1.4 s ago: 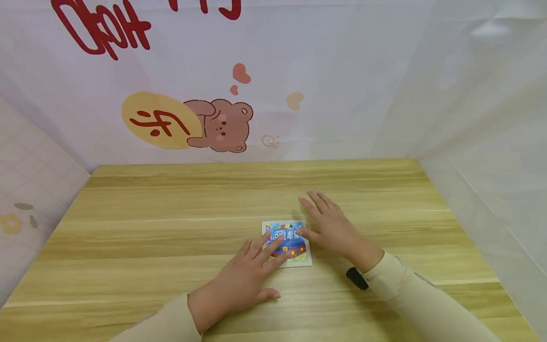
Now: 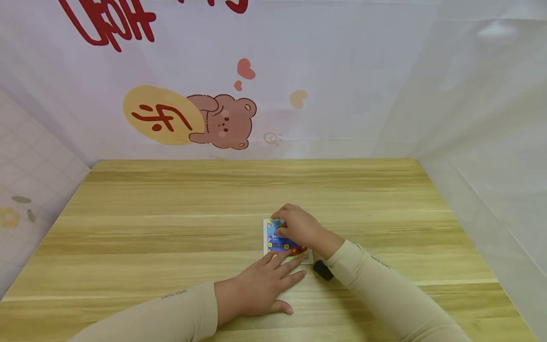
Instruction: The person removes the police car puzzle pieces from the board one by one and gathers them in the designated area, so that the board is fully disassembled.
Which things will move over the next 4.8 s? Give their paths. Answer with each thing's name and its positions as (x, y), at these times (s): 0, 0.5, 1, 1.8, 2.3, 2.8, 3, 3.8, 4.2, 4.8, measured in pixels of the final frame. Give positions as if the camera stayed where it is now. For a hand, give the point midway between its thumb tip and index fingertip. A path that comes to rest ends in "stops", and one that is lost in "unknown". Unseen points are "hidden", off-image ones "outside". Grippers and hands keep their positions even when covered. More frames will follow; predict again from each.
light blue corner puzzle piece with yellow mark: (273, 225) (272, 226) (274, 224) (274, 223) (274, 221) (295, 216) (305, 216) (320, 223) stops
right hand: (273, 228) (272, 229) (272, 229) (272, 228) (274, 221) (296, 213) (306, 214) (320, 221) stops

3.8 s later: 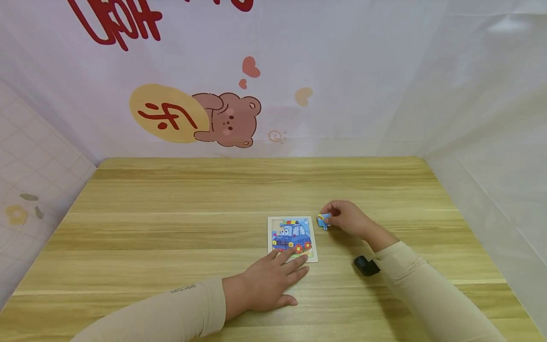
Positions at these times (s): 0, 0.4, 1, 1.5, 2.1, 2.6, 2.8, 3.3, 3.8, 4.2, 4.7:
right hand: (324, 220) (325, 221) (325, 222) (325, 222) (307, 217) (291, 225) (289, 226) (289, 227) (289, 226) (289, 224) (294, 216)

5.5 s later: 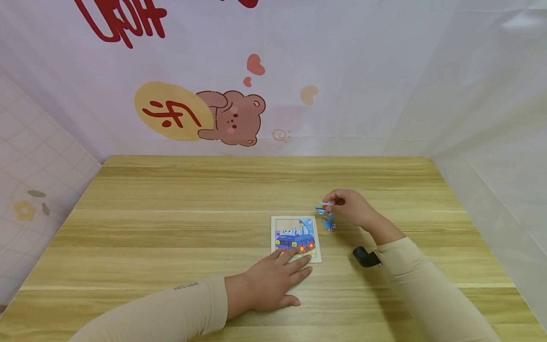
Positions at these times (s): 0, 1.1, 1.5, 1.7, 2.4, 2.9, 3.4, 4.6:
puzzle piece with police siren lights: (324, 209) (348, 222) stops
right hand: (326, 207) (350, 220) (350, 222) (350, 222) (349, 223) (341, 213) (321, 216) (306, 226)

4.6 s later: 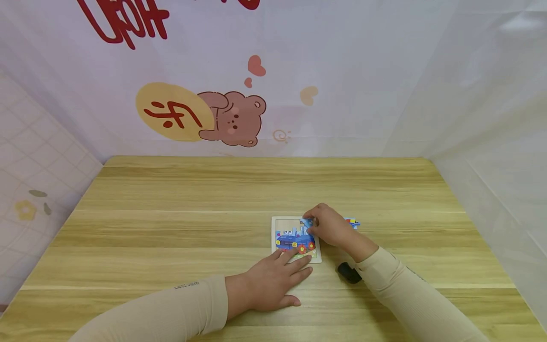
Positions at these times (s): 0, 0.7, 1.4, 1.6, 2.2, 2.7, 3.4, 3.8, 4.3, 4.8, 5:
light blue corner puzzle piece with car rear window: (307, 223) (306, 223) (306, 223) (305, 223) (317, 217) (339, 210) (360, 212) (368, 216) (373, 221) stops
right hand: (306, 227) (307, 226) (306, 225) (306, 226) (317, 217) (340, 209) (360, 211) (368, 215) (372, 221) stops

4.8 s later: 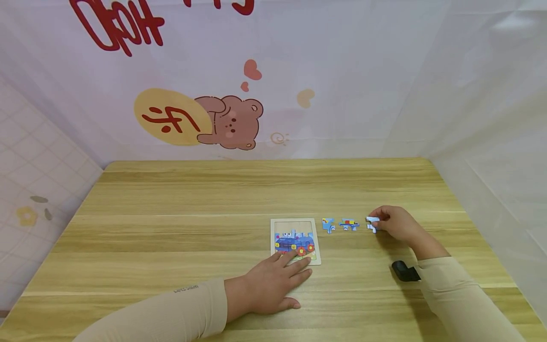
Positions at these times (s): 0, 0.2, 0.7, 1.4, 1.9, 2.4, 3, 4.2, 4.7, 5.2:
dark blue puzzle piece with yellow headlight: (281, 240) (281, 240) (281, 240) (281, 240) (281, 240) (281, 240) (281, 240) (282, 240) (284, 238) (298, 227)
right hand: (374, 223) (373, 223) (372, 225) (350, 215) (324, 218) (301, 228) (285, 235) (284, 237) (284, 234) (301, 224)

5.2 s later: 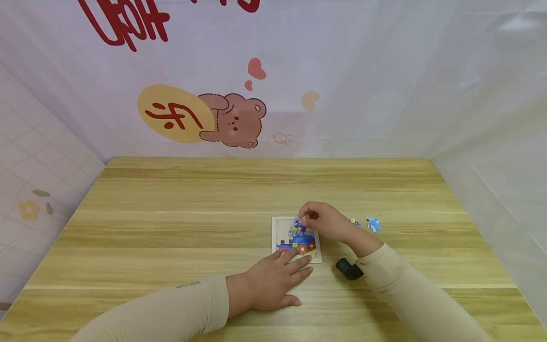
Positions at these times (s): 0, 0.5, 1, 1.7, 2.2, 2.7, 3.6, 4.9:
dark blue puzzle piece with yellow headlight: (298, 227) (319, 227) (329, 236) (332, 242) (332, 242) (332, 243) (330, 245) hidden
right hand: (301, 223) (320, 225) (330, 235) (334, 242) (334, 244) (334, 244) (308, 231) (296, 234)

